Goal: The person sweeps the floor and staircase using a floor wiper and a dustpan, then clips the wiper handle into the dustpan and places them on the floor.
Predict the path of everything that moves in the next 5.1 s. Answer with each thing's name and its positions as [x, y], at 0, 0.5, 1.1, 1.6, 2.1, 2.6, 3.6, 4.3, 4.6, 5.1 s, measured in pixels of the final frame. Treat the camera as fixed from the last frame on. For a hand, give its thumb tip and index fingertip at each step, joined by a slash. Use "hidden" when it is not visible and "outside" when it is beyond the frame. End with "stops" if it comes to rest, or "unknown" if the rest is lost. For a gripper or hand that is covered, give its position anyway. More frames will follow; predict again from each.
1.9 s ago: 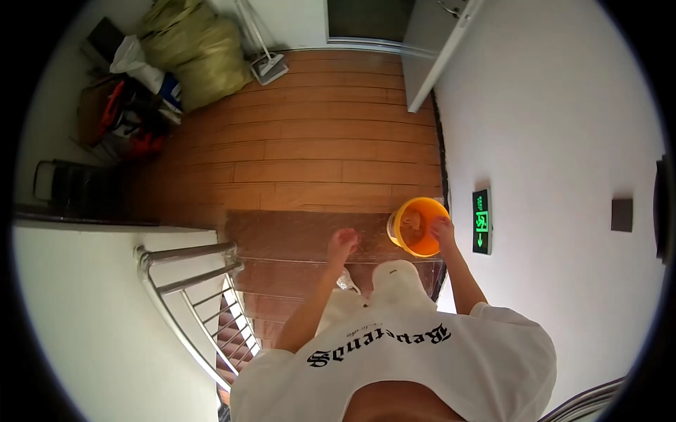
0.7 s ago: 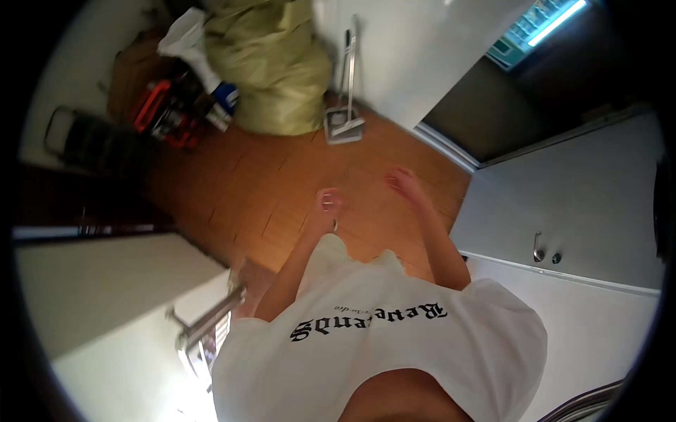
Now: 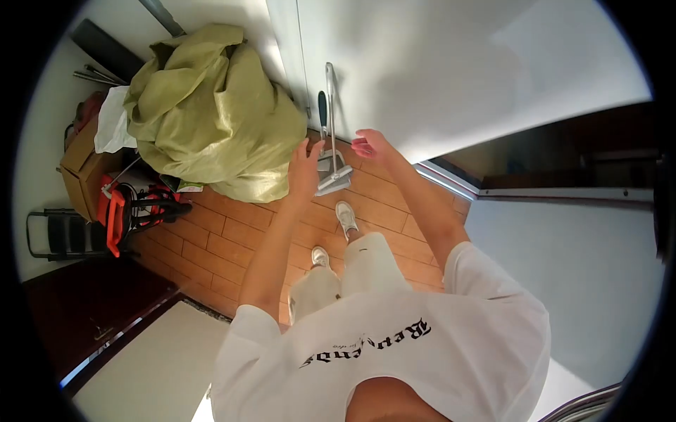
gray long-handled floor wiper: [333, 132] [333, 145] [365, 184] [413, 201] [427, 205] [360, 233] [231, 204] [241, 220] [234, 222] [211, 217]
gray long-handled dustpan: [331, 172] [331, 172] [324, 143] [340, 163] [348, 221] [288, 305] [187, 310] [179, 302] [179, 310] [179, 314]
left hand: [310, 164]/[318, 143] [321, 114]/[327, 106] [312, 131]/[313, 132] [310, 171]/[310, 164] [318, 278]/[312, 275] [297, 353]/[290, 353] [220, 358]/[220, 359] [207, 347]/[207, 348] [205, 348]/[204, 349] [203, 349]/[201, 349]
right hand: [358, 131]/[356, 133] [332, 100]/[325, 103] [372, 166]/[368, 169] [444, 221]/[439, 222] [461, 244]/[459, 245] [407, 283]/[403, 290] [229, 244]/[228, 237] [230, 263]/[232, 258] [221, 270]/[223, 264] [199, 261]/[199, 257]

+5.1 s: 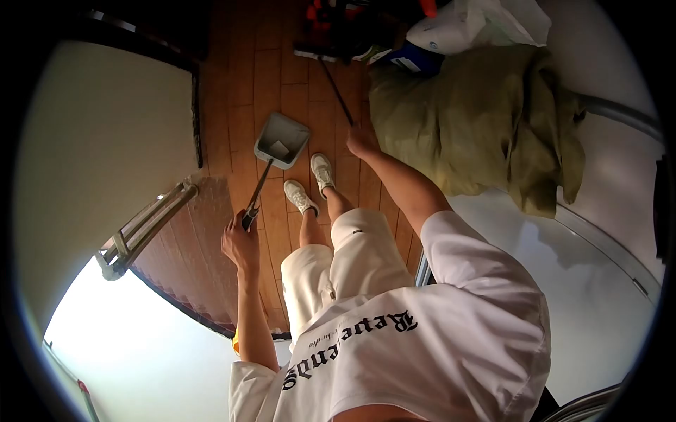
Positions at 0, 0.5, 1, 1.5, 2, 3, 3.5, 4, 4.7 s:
gray long-handled floor wiper: [336, 91] [339, 157] [330, 126] [356, 181] [268, 197] [361, 215] [384, 200] [363, 222] [357, 239]
gray long-handled dustpan: [281, 142] [262, 170] [256, 206] [272, 250] [272, 273] [285, 280] [302, 271] [297, 282] [294, 293]
left hand: [252, 218]/[243, 212] [238, 245]/[229, 239] [240, 274]/[232, 271] [279, 314]/[271, 312] [293, 324]/[286, 323] [285, 328]/[278, 326] [282, 322]/[276, 318] [280, 327]/[274, 323] [278, 320]/[273, 319]
right hand: [352, 132]/[353, 129] [374, 196]/[378, 192] [363, 156]/[369, 158] [399, 208]/[402, 201] [316, 198]/[316, 192] [403, 238]/[405, 237] [396, 221]/[398, 220] [380, 244]/[383, 242] [378, 257]/[381, 258]

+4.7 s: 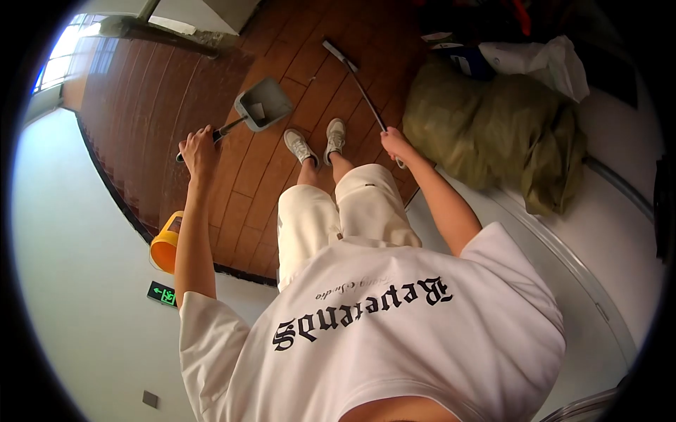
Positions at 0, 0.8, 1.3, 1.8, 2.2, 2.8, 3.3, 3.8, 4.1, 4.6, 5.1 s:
gray long-handled floor wiper: [365, 96] [337, 99] [316, 106] [319, 115] [382, 163] [371, 216] [261, 240] [184, 248] [183, 281] [250, 304] [284, 305]
gray long-handled dustpan: [263, 105] [256, 107] [258, 105] [273, 101] [301, 101] [333, 125] [276, 141] [248, 148] [240, 168] [240, 200] [262, 201]
left hand: [218, 137]/[213, 133] [220, 139]/[214, 131] [219, 139]/[214, 132] [220, 139]/[209, 142] [223, 142]/[208, 141] [237, 146]/[219, 141] [190, 116]/[185, 106] [169, 80]/[174, 66] [157, 89]/[164, 73] [151, 116]/[159, 96] [159, 129]/[159, 106]
right hand: [381, 131]/[383, 138] [373, 130]/[378, 136] [357, 136]/[360, 144] [349, 151]/[349, 157] [389, 218]/[389, 217] [348, 245]/[345, 248] [235, 273]/[237, 273] [154, 269]/[154, 269] [146, 290]/[146, 287] [220, 293]/[219, 290] [255, 298]/[253, 299]

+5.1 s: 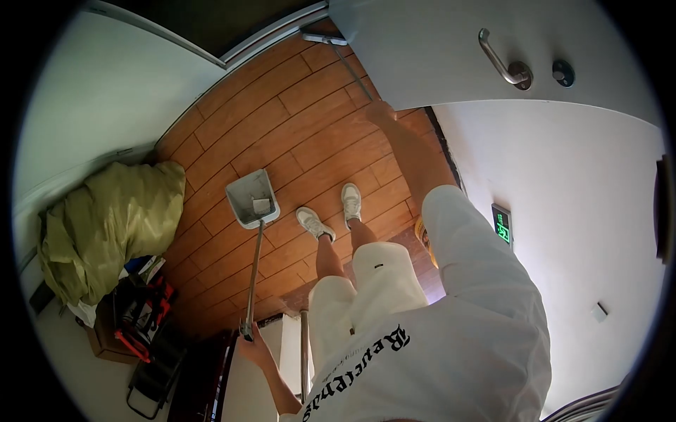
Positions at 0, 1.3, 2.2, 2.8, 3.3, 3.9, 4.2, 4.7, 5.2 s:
gray long-handled floor wiper: [353, 74] [406, 152] [388, 211] [411, 180] [371, 249] [335, 282] [338, 265] [286, 303] [292, 300]
gray long-handled dustpan: [254, 199] [276, 193] [278, 221] [296, 235] [270, 275] [243, 302] [245, 302] [238, 307] [236, 313]
left hand: [253, 323]/[247, 330] [251, 313]/[243, 313] [251, 318]/[242, 316] [268, 333]/[256, 331] [245, 348]/[237, 348] [227, 349]/[220, 349] [224, 339]/[216, 339] [219, 327]/[213, 329] [226, 339]/[220, 340]
right hand: [369, 109]/[376, 107] [434, 192]/[427, 196] [402, 251]/[402, 250] [416, 227]/[418, 221] [380, 284]/[382, 281] [358, 308]/[357, 306] [348, 293]/[351, 290] [312, 323]/[314, 319] [328, 329]/[331, 321]

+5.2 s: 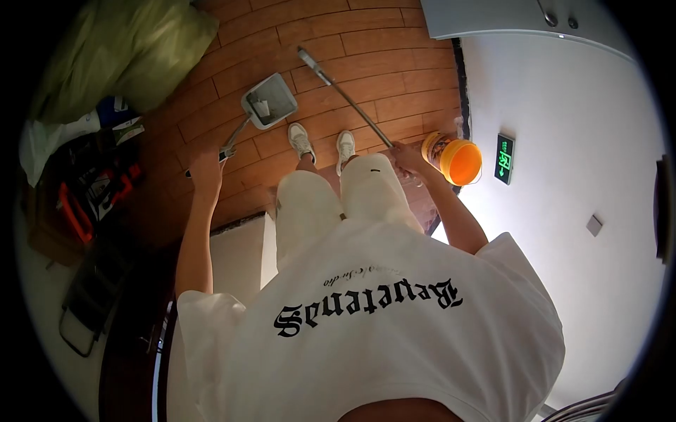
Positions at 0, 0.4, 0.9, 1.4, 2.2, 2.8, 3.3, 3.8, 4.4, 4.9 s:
gray long-handled floor wiper: [352, 104] [377, 120] [385, 160] [353, 174] [376, 194] [451, 197] [476, 204] [465, 250] [457, 255] [463, 227]
gray long-handled dustpan: [269, 102] [291, 127] [319, 163] [312, 176] [339, 176] [393, 179] [449, 176] [469, 208] [469, 218] [467, 209]
left hand: [224, 156]/[216, 154] [249, 197]/[239, 195] [278, 220]/[270, 219] [286, 212]/[281, 212] [293, 213]/[281, 213] [344, 225]/[332, 224] [414, 230]/[401, 226] [441, 241]/[433, 236] [444, 246]/[436, 240] [442, 250]/[435, 244]
right hand: [390, 149]/[388, 150] [399, 158]/[399, 155] [405, 194]/[401, 192] [387, 196]/[387, 198] [392, 220]/[387, 219] [445, 223]/[440, 221] [473, 227]/[468, 228] [460, 280]/[456, 277] [449, 274]/[445, 275] [453, 241]/[450, 240]

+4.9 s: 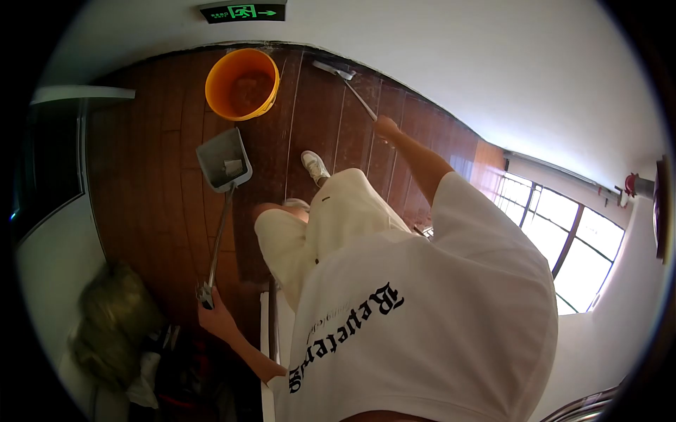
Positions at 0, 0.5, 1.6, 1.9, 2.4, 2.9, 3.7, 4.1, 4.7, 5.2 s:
gray long-handled floor wiper: [359, 98] [339, 122] [328, 150] [340, 140] [331, 106] [317, 65] [290, 51] [266, 50] [261, 86] [249, 177]
gray long-handled dustpan: [224, 161] [219, 165] [213, 183] [210, 185] [203, 186] [193, 178] [183, 179] [178, 185] [227, 200] [249, 224]
left hand: [212, 288]/[202, 292] [207, 283]/[199, 287] [210, 290]/[203, 295] [214, 290]/[207, 296] [228, 295]/[224, 303] [221, 285]/[226, 297] [219, 285]/[226, 297] [223, 285]/[231, 298] [288, 268]/[295, 280] [318, 258]/[326, 267]
right hand: [375, 127]/[376, 128] [355, 151]/[358, 151] [350, 170]/[353, 171] [380, 153]/[382, 158] [381, 104]/[379, 112] [359, 57]/[356, 68] [332, 38]/[338, 38] [293, 42]/[303, 43] [295, 80]/[299, 75] [271, 148]/[273, 141]

